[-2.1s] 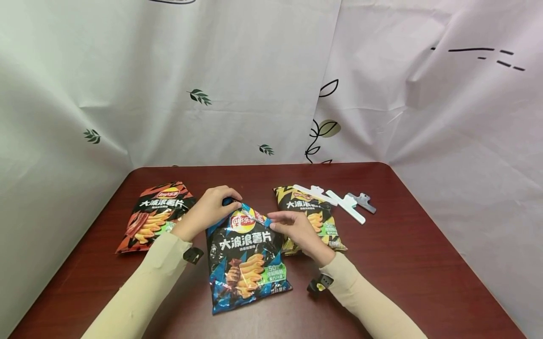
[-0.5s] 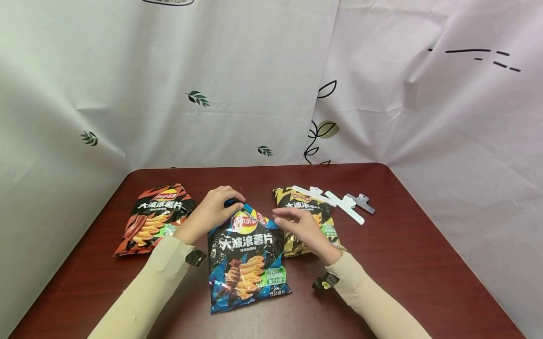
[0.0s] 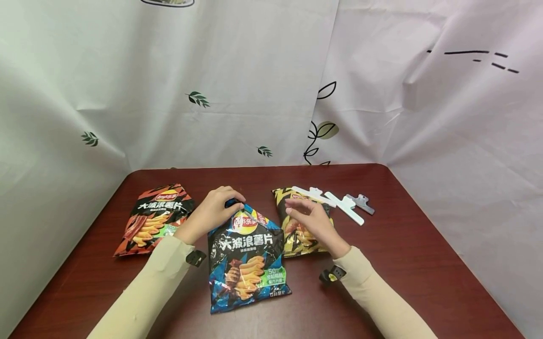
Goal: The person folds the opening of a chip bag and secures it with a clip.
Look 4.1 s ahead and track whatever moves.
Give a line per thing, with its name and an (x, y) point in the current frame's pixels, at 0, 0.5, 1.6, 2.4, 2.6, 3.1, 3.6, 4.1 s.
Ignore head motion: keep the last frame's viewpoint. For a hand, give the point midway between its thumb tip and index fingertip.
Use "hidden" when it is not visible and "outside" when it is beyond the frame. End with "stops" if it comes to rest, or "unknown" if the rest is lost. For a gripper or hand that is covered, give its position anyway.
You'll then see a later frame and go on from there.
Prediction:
right hand: (282, 207) (298, 197) (334, 186) (344, 191) (346, 192) (346, 195) (345, 199) (345, 200)

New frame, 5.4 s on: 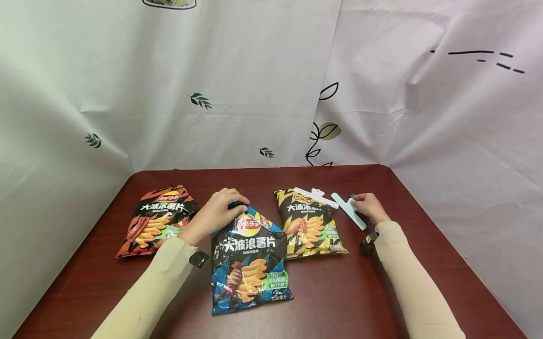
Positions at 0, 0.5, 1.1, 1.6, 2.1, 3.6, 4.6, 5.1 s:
light blue bag clip: (349, 210) (349, 211) (349, 206) (343, 202) (332, 200) (299, 205) (284, 211) (280, 214)
right hand: (351, 201) (351, 204) (352, 197) (345, 192) (334, 190) (298, 194) (284, 200) (279, 202)

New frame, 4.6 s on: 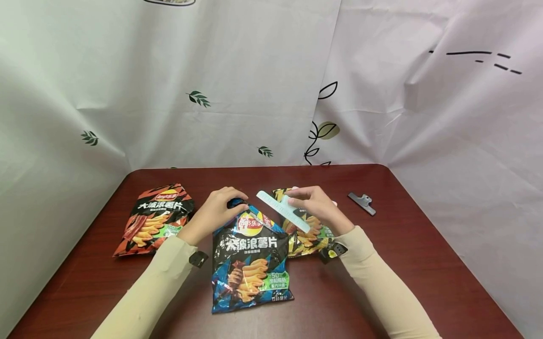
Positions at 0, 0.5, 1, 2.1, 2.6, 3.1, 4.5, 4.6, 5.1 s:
light blue bag clip: (283, 210) (279, 213) (276, 215) (273, 218) (271, 219) (270, 220) (266, 222) stops
right hand: (283, 199) (278, 201) (275, 203) (271, 206) (270, 207) (268, 208) (263, 209) stops

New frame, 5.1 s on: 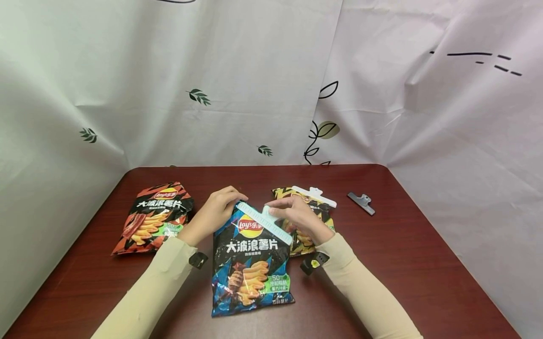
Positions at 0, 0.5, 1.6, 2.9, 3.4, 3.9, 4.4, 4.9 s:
blue chip bag: (250, 260) (251, 261) (250, 254) (248, 238) (246, 233) stops
light blue bag clip: (265, 222) (264, 223) (265, 217) (263, 205) stops
left hand: (239, 202) (239, 202) (237, 198) (225, 191) (221, 192) stops
right hand: (263, 210) (262, 210) (262, 205) (262, 195) (260, 192) (259, 190) (261, 192) (263, 197)

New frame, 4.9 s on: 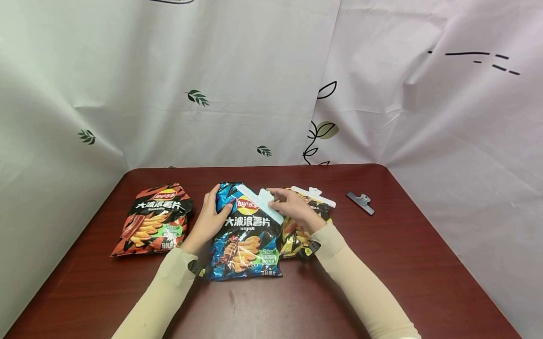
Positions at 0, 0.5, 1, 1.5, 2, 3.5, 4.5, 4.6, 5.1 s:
blue chip bag: (245, 233) (245, 233) (245, 230) (245, 227) stops

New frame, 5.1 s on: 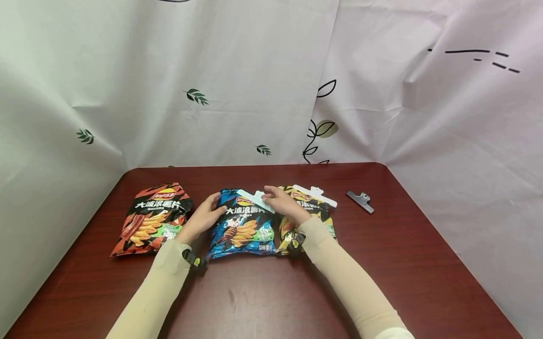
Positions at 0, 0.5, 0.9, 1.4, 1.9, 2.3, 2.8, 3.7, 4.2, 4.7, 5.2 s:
right hand: (259, 193) (255, 193) (246, 194) (236, 195) (229, 199) (224, 201) (216, 204) (203, 215) (198, 217) (188, 230) (179, 236)

